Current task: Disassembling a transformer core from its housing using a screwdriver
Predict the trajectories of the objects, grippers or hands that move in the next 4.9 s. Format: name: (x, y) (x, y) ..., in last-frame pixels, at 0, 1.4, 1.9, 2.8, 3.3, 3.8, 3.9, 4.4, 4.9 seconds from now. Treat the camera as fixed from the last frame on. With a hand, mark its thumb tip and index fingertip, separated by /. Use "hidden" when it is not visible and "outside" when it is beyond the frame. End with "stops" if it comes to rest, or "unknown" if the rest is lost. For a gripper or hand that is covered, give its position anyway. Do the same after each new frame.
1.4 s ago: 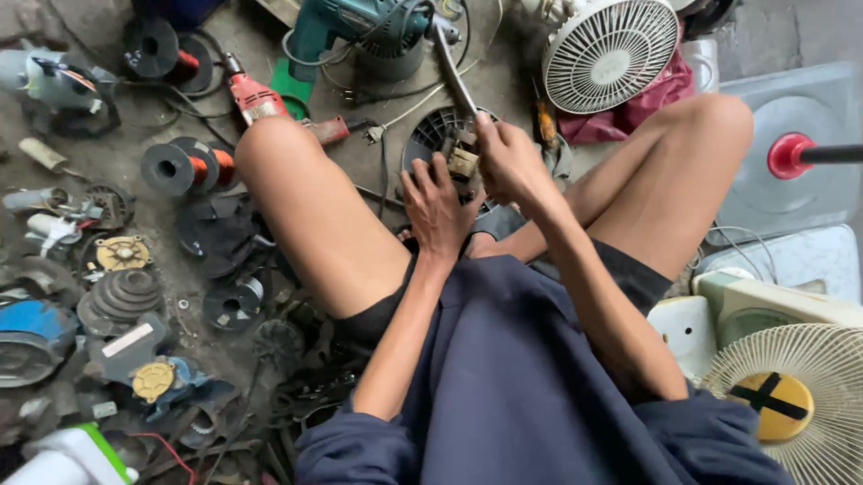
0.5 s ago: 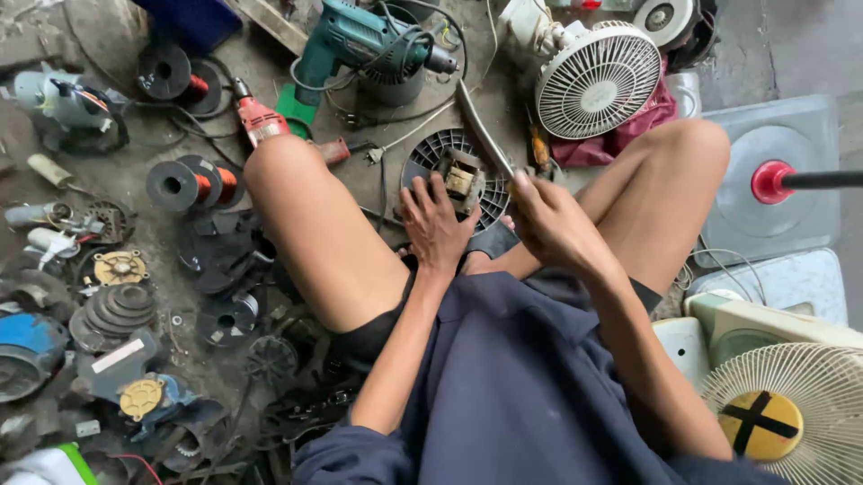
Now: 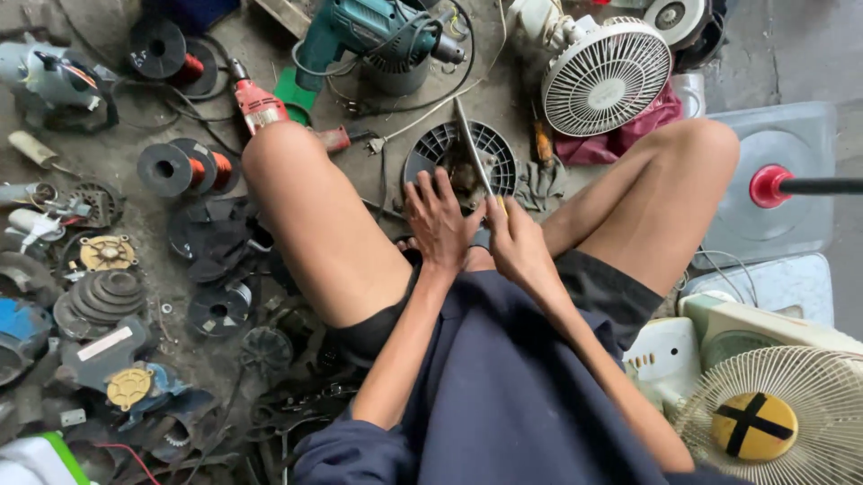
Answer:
wire brush with yellow handle: (481, 172) (498, 161) (496, 207) (487, 181) (467, 127) (468, 100) (498, 106) (509, 169) (503, 139)
right hand: (489, 191)/(490, 217) (510, 192)/(501, 224) (508, 230)/(505, 252) (497, 205)/(494, 222) (479, 157)/(476, 193) (484, 121)/(485, 160) (509, 133)/(512, 162) (514, 202)/(526, 202) (507, 175)/(520, 164)

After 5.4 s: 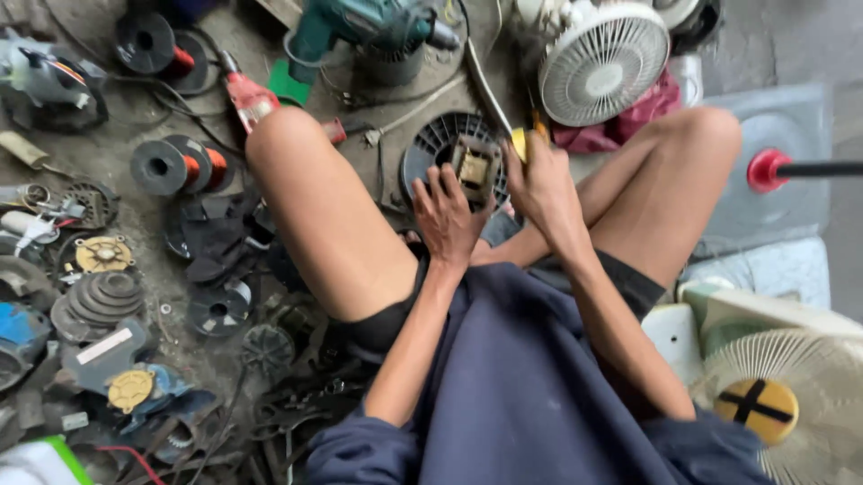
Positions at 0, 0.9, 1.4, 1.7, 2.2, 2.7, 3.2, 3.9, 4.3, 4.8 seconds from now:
wire brush with yellow handle: (500, 116) (493, 164) (483, 118) (494, 174) (472, 126) (496, 152) (475, 129) (476, 130) (553, 139) (525, 148)
left hand: (489, 190)/(447, 170) (487, 192)/(447, 159) (489, 184)/(446, 159) (490, 187)/(448, 159) (475, 172)/(445, 161) (489, 188)/(445, 161) (479, 189)/(444, 162) (482, 185)/(446, 167) (490, 191)/(446, 166) (491, 192)/(443, 168)
right hand: (502, 153)/(520, 163) (494, 206)/(506, 212) (484, 162)/(493, 160) (501, 220)/(507, 212) (475, 176)/(490, 176) (505, 205)/(513, 200) (474, 170)/(494, 179) (476, 164)/(494, 176) (558, 175)/(574, 198) (525, 192)/(541, 189)

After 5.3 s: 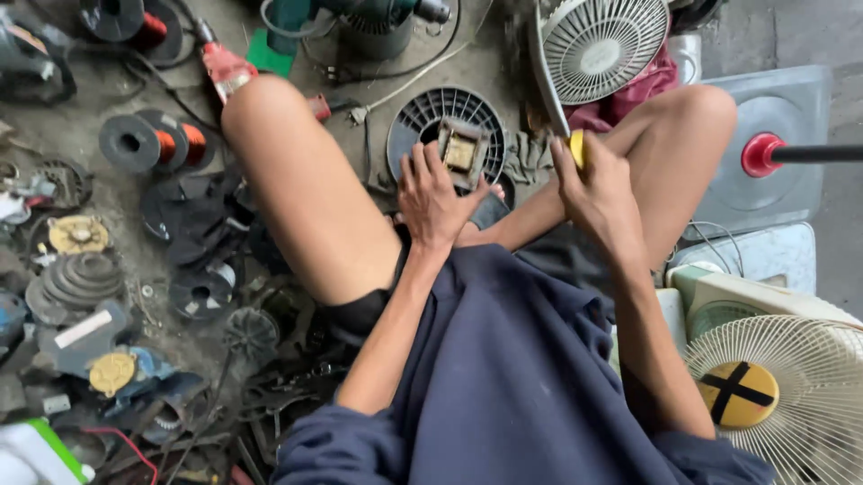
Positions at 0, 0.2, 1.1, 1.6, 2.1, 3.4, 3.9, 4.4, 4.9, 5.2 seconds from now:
wire brush with yellow handle: (557, 105) (552, 138) (492, 97) (504, 151) (491, 145) (504, 168) (493, 174) (482, 164) (479, 140) (472, 118)
small transformer with yellowish coil: (460, 151) (457, 151) (456, 153) (456, 160) (457, 162) (466, 167) (466, 163) (467, 161) (470, 167) (465, 158)
left hand: (482, 179)/(437, 149) (478, 174)/(436, 141) (478, 167)/(433, 143) (477, 170)/(433, 144) (477, 166)/(431, 147) (497, 204)/(437, 154) (501, 194)/(445, 145) (498, 189)/(442, 148) (492, 183)/(445, 151) (487, 179)/(444, 158)
right hand: (552, 148)/(567, 170) (560, 171)/(566, 198) (497, 149)/(514, 157) (507, 192)/(522, 197) (490, 181)/(508, 186) (511, 200)/(524, 217) (505, 213)/(518, 216) (491, 203)/(505, 213) (488, 182)/(502, 186) (480, 168)/(498, 175)

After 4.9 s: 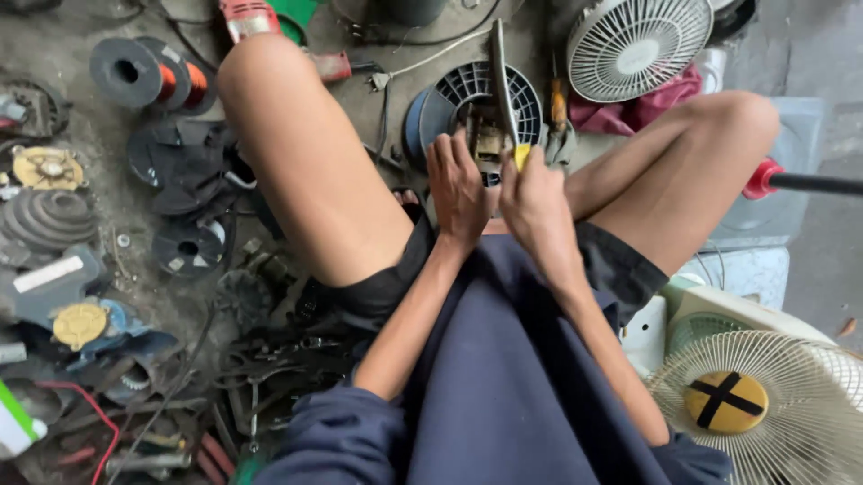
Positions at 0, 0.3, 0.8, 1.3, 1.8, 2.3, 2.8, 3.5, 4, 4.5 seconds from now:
wire brush with yellow handle: (508, 115) (503, 89) (505, 123) (495, 87) (504, 144) (507, 101) (500, 98) (514, 98) (586, 91) (559, 107)
small transformer with yellowish coil: (488, 143) (486, 133) (487, 134) (483, 131) (487, 129) (488, 137) (482, 133) (484, 125) (480, 129) (485, 138)
left hand: (507, 164)/(465, 122) (504, 158)/(465, 130) (501, 164)/(463, 131) (474, 158)/(461, 131) (475, 143)/(461, 129) (498, 168)/(461, 133) (488, 162)/(454, 135) (495, 159)/(456, 122) (507, 158)/(457, 125) (512, 159)/(467, 124)
right hand: (511, 162)/(525, 168) (504, 145)/(520, 156) (506, 185)/(520, 181) (487, 148)/(507, 133) (501, 186)/(517, 183) (514, 163)/(530, 152) (505, 160)/(517, 158) (509, 175)/(529, 160) (577, 136)/(588, 158) (556, 149)/(573, 162)

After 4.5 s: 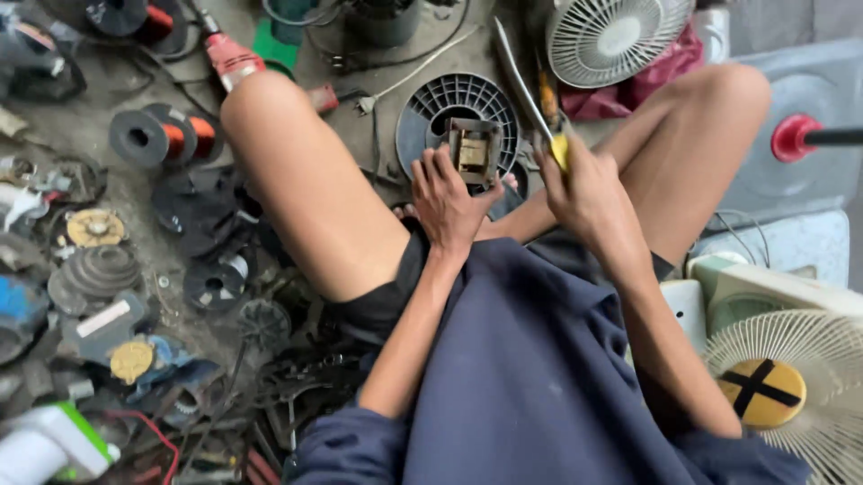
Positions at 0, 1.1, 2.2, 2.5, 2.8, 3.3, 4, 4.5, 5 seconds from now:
wire brush with yellow handle: (535, 112) (483, 124) (590, 88) (582, 102) (568, 106) (550, 113) (555, 116) (558, 121) (543, 136)
small transformer with yellowish coil: (472, 151) (465, 147) (470, 126) (447, 133) (459, 148) (455, 175) (435, 208) (442, 190) (468, 190)
left hand: (501, 166)/(452, 141) (486, 151)/(445, 137) (497, 150)/(448, 124) (478, 159)/(428, 134) (466, 165)/(446, 146) (420, 181)/(452, 163) (396, 209)/(454, 180) (407, 204)/(444, 174) (418, 203)/(447, 177)
right hand: (538, 152)/(558, 161) (488, 151)/(502, 180) (587, 127)/(571, 159) (577, 141)/(565, 170) (560, 147)/(552, 173) (541, 165)/(541, 181) (542, 162)/(541, 178) (500, 216)/(540, 184) (487, 221)/(529, 195)

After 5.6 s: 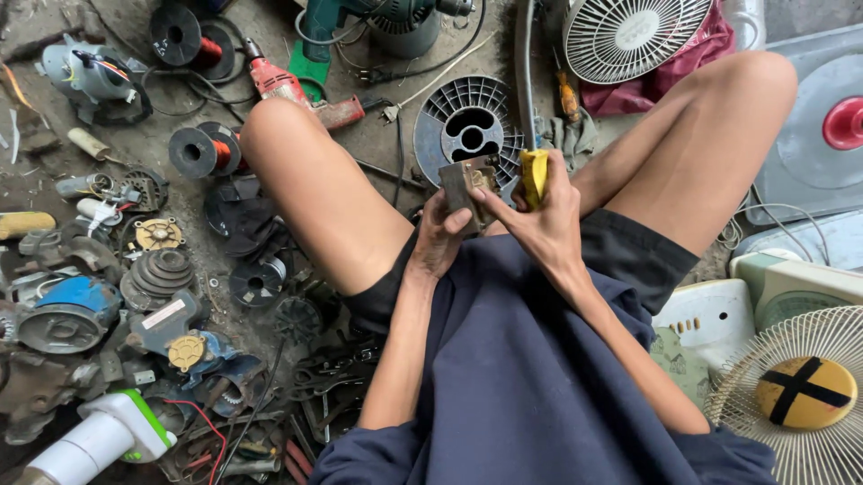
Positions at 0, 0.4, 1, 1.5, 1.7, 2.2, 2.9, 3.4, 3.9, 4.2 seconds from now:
wire brush with yellow handle: (527, 115) (541, 114) (556, 130) (537, 134) (542, 133) (561, 128) (536, 106) (507, 118) (494, 110) (494, 110)
small transformer with yellowish coil: (468, 191) (460, 188) (465, 136) stops
left hand: (470, 211)/(469, 191) (482, 209)/(450, 171) (475, 164)/(446, 116) (510, 167)/(455, 101) (509, 172)/(469, 110) (505, 174)/(464, 111) (484, 171)/(424, 126) (434, 144)/(426, 140) stops
right hand: (477, 190)/(526, 170) (498, 186)/(533, 172) (543, 176)/(549, 193) (542, 173)/(542, 195) (544, 172)/(546, 195) (553, 171)/(557, 193) (541, 149)/(556, 140) (513, 170)/(533, 139) (476, 195)/(467, 166) (466, 188)/(494, 115)

